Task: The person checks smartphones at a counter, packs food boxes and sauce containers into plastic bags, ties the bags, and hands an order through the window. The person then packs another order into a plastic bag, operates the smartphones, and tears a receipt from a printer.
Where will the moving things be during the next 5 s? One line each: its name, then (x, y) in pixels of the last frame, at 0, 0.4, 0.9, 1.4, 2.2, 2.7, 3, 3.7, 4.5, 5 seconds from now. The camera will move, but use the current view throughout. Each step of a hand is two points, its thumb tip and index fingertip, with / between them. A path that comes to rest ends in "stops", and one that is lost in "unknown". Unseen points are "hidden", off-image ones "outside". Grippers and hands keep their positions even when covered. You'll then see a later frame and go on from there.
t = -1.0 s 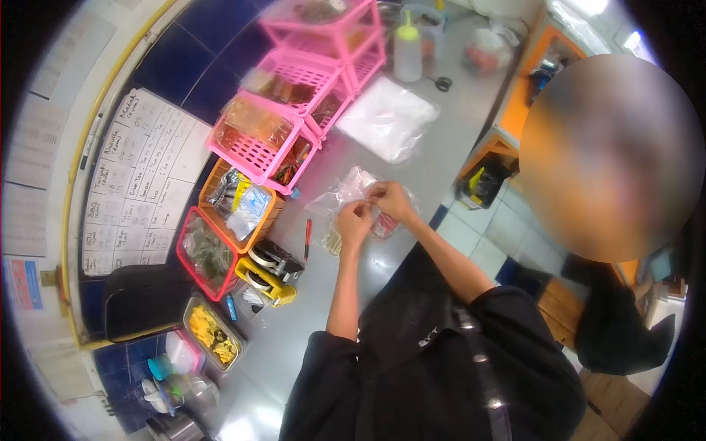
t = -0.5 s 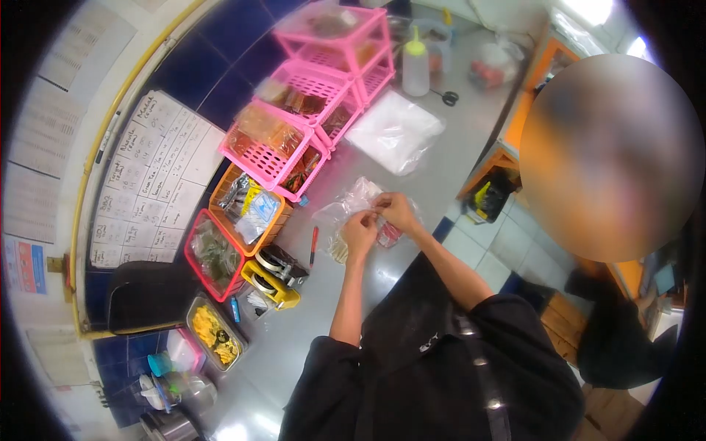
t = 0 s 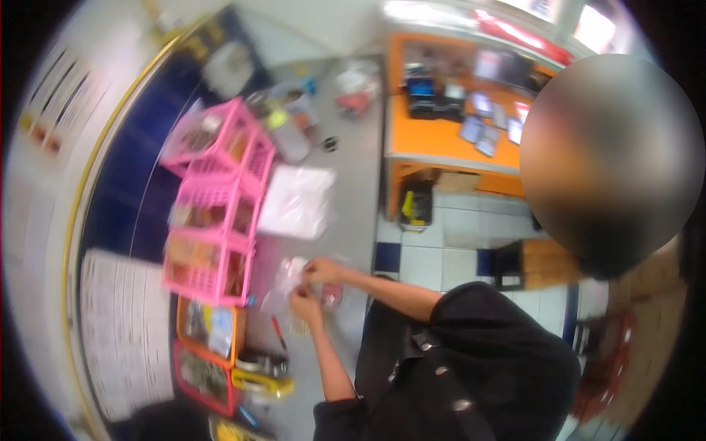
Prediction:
clear plastic bag with red food box and sauce cup: (307, 293) (309, 287) (305, 282) (328, 244) (347, 117) stops
white paper receipt: hidden (454, 92) (454, 92) (454, 92) (454, 92) (450, 90) (453, 105) (481, 124) (511, 149) (533, 141)
left hand: (306, 282)/(306, 287) (314, 278)/(306, 282) (314, 271)/(300, 280) (316, 230)/(305, 236) (361, 107)/(351, 106) (455, 104)/(460, 116) (460, 107)/(458, 113) (468, 115)/(457, 110) (485, 65)/(476, 61) (485, 71)/(474, 58)
right hand: (307, 281)/(308, 279) (309, 276)/(308, 277) (340, 278)/(341, 278) (497, 181)/(497, 183) (470, 92)/(470, 95) (457, 91)/(455, 85) (473, 110)/(467, 104) (477, 124)/(469, 108) (509, 146)/(508, 146) (531, 140)/(536, 131)

